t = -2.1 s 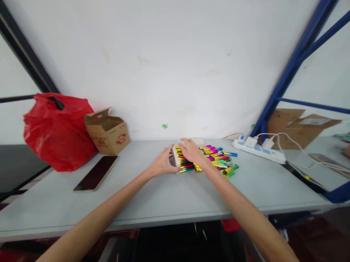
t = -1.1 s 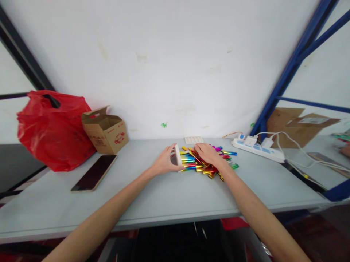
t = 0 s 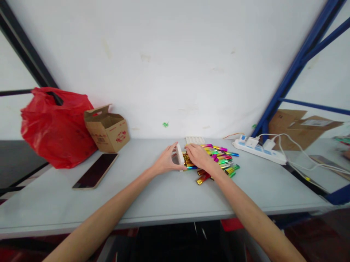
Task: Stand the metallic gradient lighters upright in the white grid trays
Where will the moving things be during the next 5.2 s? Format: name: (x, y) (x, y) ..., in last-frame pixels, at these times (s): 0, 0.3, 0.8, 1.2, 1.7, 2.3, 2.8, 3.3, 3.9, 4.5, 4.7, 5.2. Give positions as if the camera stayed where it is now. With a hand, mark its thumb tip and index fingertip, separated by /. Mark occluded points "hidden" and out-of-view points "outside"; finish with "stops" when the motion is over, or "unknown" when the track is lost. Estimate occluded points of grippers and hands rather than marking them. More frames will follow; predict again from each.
white grid tray: (180, 156) (179, 158) (176, 157) (174, 158) (166, 155) (167, 148) (179, 142) (180, 140) (177, 140) (174, 140) stops
white grid tray: (195, 140) (195, 140) (195, 140) (195, 140) (195, 140) (195, 140) (195, 140) (195, 140) (195, 140) (184, 141) (172, 147) (162, 178)
left hand: (185, 170)/(179, 142) (183, 169)/(181, 146) (180, 168)/(179, 145) (178, 168)/(178, 145) (170, 160)/(170, 142) (166, 155)/(163, 151) (172, 146)/(174, 143) (176, 143)/(176, 141) (172, 143)/(172, 141) (177, 148)/(172, 134) (173, 153)/(169, 143) (158, 191)/(161, 172)
right hand: (186, 150)/(184, 152) (182, 156)/(182, 155) (181, 158)/(181, 157) (176, 162)/(177, 161) (179, 156)/(178, 154) (191, 149)/(191, 150) (202, 139)/(200, 138) (204, 141)/(202, 141) (203, 143)/(202, 144) (195, 144)/(195, 144) (186, 149)/(184, 148) (203, 146)/(201, 146)

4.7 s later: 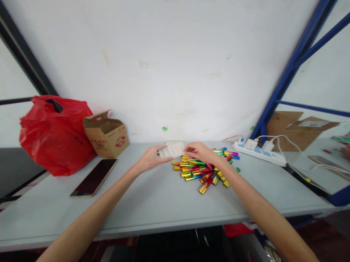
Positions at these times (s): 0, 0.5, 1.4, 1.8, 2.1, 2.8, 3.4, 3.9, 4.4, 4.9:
white grid tray: (171, 151) (162, 183) (174, 174) (174, 175) (174, 176) (173, 180) (173, 180) (172, 178) stops
magenta-gold gradient lighter: hidden (203, 146) (188, 145) (187, 153) (184, 155) (163, 167) (162, 168) (159, 165) stops
left hand: (173, 158)/(169, 147) (158, 197)/(161, 177) (172, 187)/(172, 167) (164, 187)/(163, 172) (164, 190)/(162, 173) (163, 193)/(163, 174) (164, 192)/(161, 176) (163, 190)/(158, 176) (163, 187)/(157, 174) (164, 187)/(159, 173)
right hand: (185, 153)/(183, 152) (202, 149)/(201, 149) (186, 143)/(185, 145) (184, 143)/(190, 157) (182, 145)/(185, 159) (165, 166)/(166, 163) (161, 170)/(162, 166) (200, 149)/(199, 147) (203, 145)/(201, 147) (194, 139)/(195, 143)

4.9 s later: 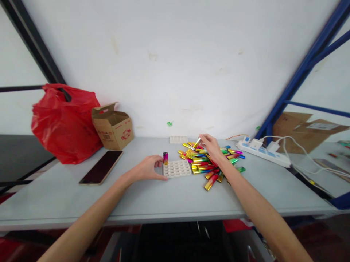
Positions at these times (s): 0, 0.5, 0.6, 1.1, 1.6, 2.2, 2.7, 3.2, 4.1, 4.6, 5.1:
silver-gold gradient lighter: (197, 143) (188, 147) (188, 149) (183, 153) (169, 162) (166, 162) stops
red-gold gradient lighter: hidden hidden hidden hidden hidden hidden (198, 147) (199, 140) (187, 149) (182, 154) (170, 164)
right hand: (199, 135)/(200, 139) (186, 139)/(185, 150) (185, 140)/(188, 155) (181, 144)/(179, 155) (169, 159)/(171, 159) (170, 160)/(171, 159) (199, 146)/(199, 144) (198, 141)/(197, 140) (180, 145)/(186, 155) (177, 150)/(180, 158) (167, 163)/(172, 167)

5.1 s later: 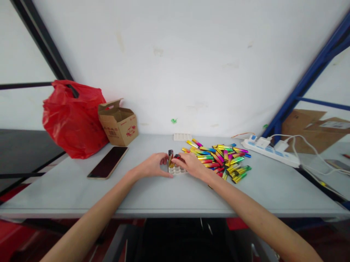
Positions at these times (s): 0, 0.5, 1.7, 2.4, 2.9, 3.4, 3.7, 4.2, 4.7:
green-gold gradient lighter: hidden hidden (195, 145) (193, 147) (190, 149) (175, 163) (171, 163) stops
blue-gold gradient lighter: hidden hidden hidden hidden hidden (205, 153) (205, 153) (207, 148) (204, 140)
right hand: (171, 159)/(176, 164) (168, 164)/(174, 161) (190, 147)/(190, 145) (186, 144)/(192, 154) (184, 146)/(186, 155) (172, 163)/(178, 167) (168, 166)/(174, 164) (206, 149)/(205, 147) (201, 139)/(200, 141)

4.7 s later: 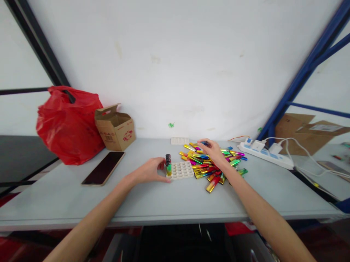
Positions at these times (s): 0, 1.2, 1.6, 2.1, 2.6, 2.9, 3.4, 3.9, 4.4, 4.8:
blue-gold gradient lighter: (201, 144) (183, 161) (186, 156) (188, 157) (174, 167) (170, 168) (167, 170) stops
blue-gold gradient lighter: hidden hidden hidden hidden hidden hidden (199, 151) (203, 148) (202, 144) (197, 147)
right hand: (198, 143)/(198, 144) (178, 157)/(184, 164) (179, 154)/(184, 163) (181, 154)/(186, 163) (171, 166)/(176, 171) (167, 172)/(174, 170) (195, 150)/(194, 150) (201, 148)/(199, 149) (202, 138)/(200, 142) (196, 137)/(195, 151)

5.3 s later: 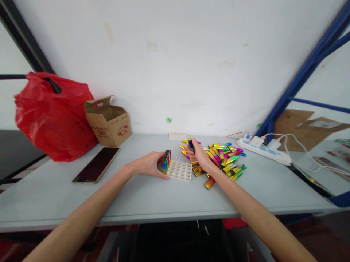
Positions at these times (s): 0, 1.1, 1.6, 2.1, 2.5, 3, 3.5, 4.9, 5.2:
blue-gold gradient lighter: (191, 147) (174, 158) stops
magenta-gold gradient lighter: hidden hidden hidden (220, 147) (212, 140) (201, 143) (198, 143) (177, 157) (174, 158)
right hand: (190, 138)/(187, 150) (171, 158)/(172, 156) (212, 144)/(212, 145) (217, 151)/(219, 147) (207, 136)/(208, 139) (195, 143)/(196, 144) (197, 138)/(195, 145) (173, 156)/(178, 159) (171, 163)/(176, 160)

